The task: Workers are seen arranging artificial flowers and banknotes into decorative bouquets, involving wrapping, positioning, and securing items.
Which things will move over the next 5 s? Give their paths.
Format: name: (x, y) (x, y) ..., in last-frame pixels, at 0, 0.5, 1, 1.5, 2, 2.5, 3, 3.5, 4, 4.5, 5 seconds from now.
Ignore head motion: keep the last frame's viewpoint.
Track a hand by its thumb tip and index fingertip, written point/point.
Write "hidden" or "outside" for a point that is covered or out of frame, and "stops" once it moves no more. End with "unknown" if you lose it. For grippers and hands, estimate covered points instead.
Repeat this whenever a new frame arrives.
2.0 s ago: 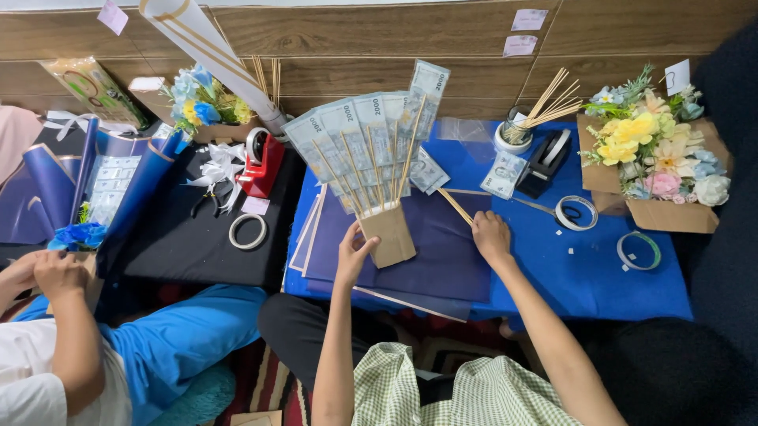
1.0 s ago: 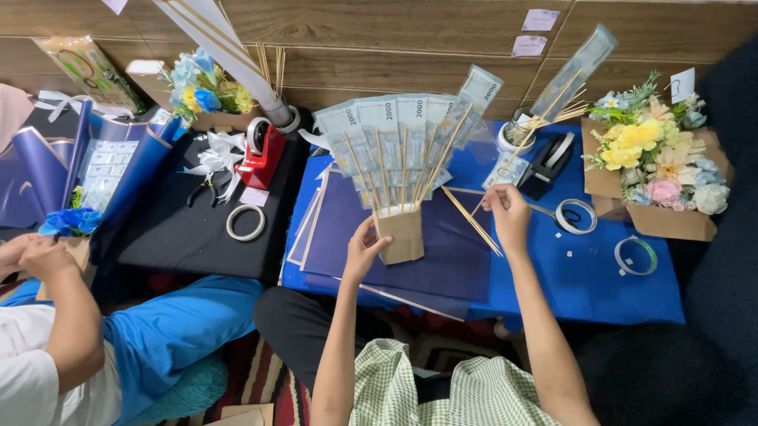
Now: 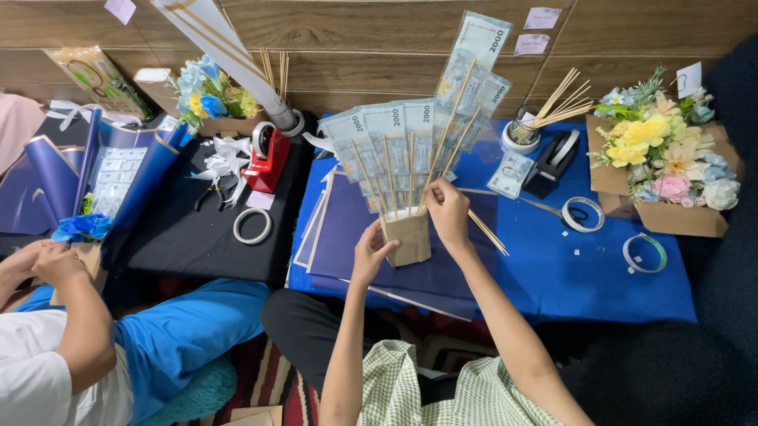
banknote on a bamboo skewer: (462, 90) (465, 88) (473, 90) (473, 87) (465, 97) (478, 86) (464, 90) (462, 94) (461, 101) (460, 106) (460, 113)
right hand: (428, 192)/(426, 194) (430, 191)/(429, 194) (430, 192)/(430, 195) (433, 190)/(432, 194) (431, 199)/(428, 201) (434, 192)/(431, 195) (432, 195)/(429, 198) (432, 198)/(430, 200) (432, 203)/(428, 207) (430, 207)/(428, 210) (429, 212)/(429, 214)

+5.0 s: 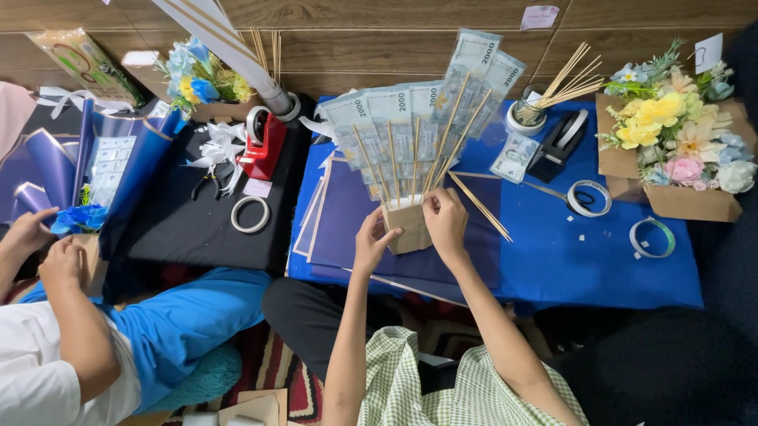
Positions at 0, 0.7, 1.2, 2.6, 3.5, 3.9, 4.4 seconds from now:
banknote on a bamboo skewer: (459, 96) (455, 97) (450, 96) (453, 101) (427, 92) (426, 93) (435, 92)
banknote on a bamboo skewer: hidden hidden hidden hidden hidden (448, 176) (477, 155)
right hand: (427, 200)/(427, 202) (426, 202)/(426, 205) (425, 193)/(427, 194) (426, 196)/(426, 199) (492, 206)/(492, 205) (487, 220)/(491, 223) (493, 218)/(492, 214)

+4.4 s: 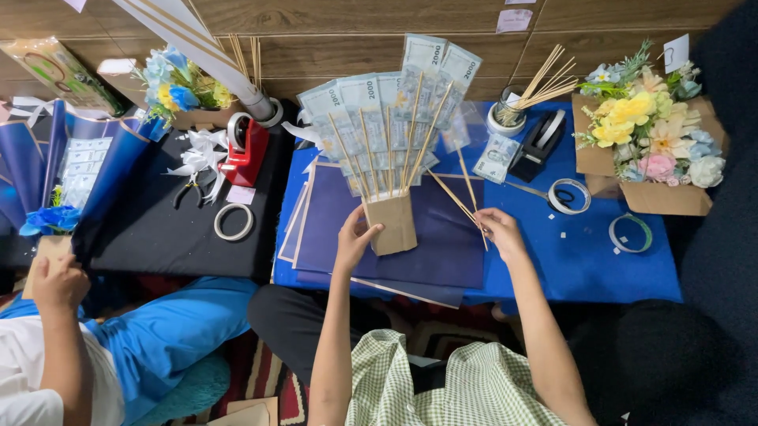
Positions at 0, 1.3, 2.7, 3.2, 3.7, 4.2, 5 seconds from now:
banknote on a bamboo skewer: (418, 93) (431, 102) stops
banknote on a bamboo skewer: (461, 154) (407, 67) (401, 70) (398, 85) (399, 93) (400, 97) (402, 103)
right hand: (478, 216)/(476, 212) (401, 176)/(402, 177) (399, 178)/(400, 181) (400, 190)/(400, 192) (401, 195)/(403, 198) stops

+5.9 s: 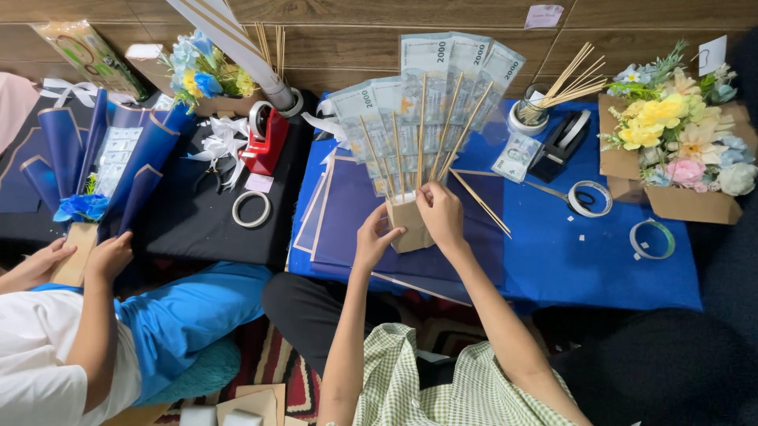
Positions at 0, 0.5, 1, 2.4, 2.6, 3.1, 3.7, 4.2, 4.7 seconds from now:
banknote fan bouquet with cardboard base: (403, 163) (403, 164) (403, 165) (392, 159) (382, 159) (386, 155) (422, 154) stops
banknote on a bamboo skewer: (456, 95) (456, 94) (456, 95) (423, 87) (408, 86) (421, 85) (472, 87) stops
banknote on a bamboo skewer: (424, 97) (426, 96) (425, 98) (393, 91) (378, 91) (391, 88) (444, 87) stops
banknote on a bamboo skewer: hidden hidden hidden (448, 166) (451, 166) (535, 114) (512, 48) (411, 49) (398, 56)
left hand: (407, 230)/(390, 202) (408, 232)/(390, 203) (408, 232)/(391, 203) (397, 225)/(380, 200) (390, 225)/(372, 200) (390, 224)/(373, 198) (410, 222)/(397, 194) stops
right hand: (419, 194)/(422, 196) (420, 193)/(421, 194) (421, 194)/(420, 195) (494, 215)/(495, 217) (498, 215)/(497, 218) (514, 207)/(511, 202) (467, 158)/(466, 156) (417, 167)/(417, 167) (413, 169)/(414, 171)

